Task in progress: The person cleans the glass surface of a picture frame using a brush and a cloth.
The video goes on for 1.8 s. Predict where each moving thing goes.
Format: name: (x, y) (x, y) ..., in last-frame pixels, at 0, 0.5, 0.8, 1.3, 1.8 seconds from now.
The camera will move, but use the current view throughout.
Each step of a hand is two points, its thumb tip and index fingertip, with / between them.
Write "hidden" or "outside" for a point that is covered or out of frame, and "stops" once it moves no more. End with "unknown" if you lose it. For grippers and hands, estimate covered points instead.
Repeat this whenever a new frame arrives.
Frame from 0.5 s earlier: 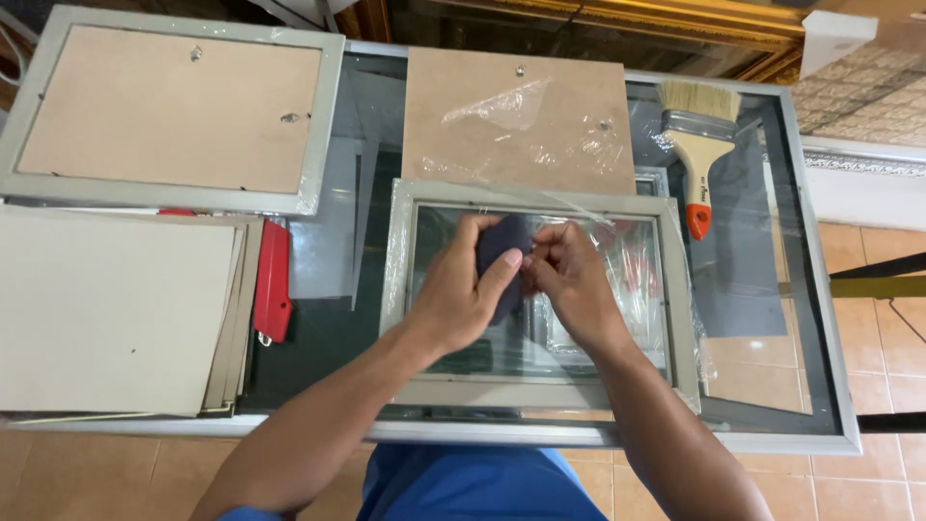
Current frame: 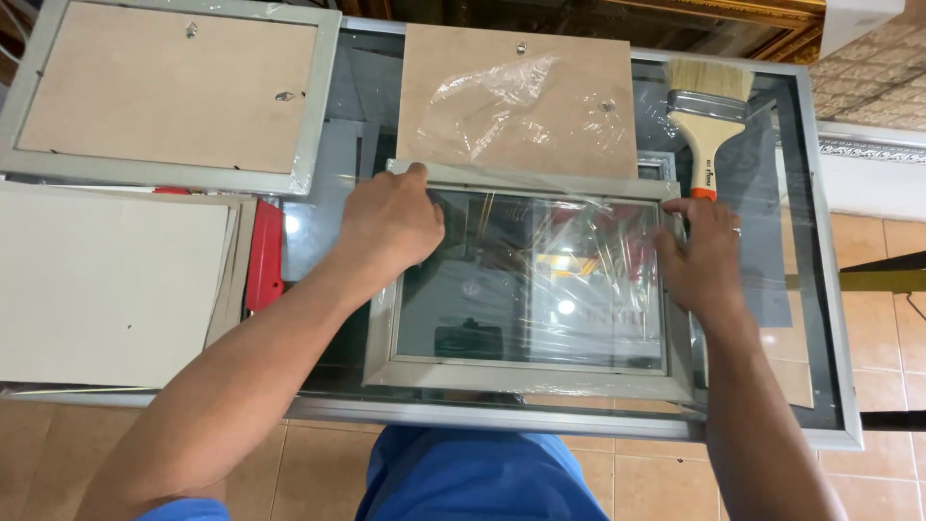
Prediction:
left hand: (433, 205)/(417, 183) (566, 226)/(555, 202) (639, 237)/(634, 217) (638, 271)/(634, 270) (534, 361)/(552, 345)

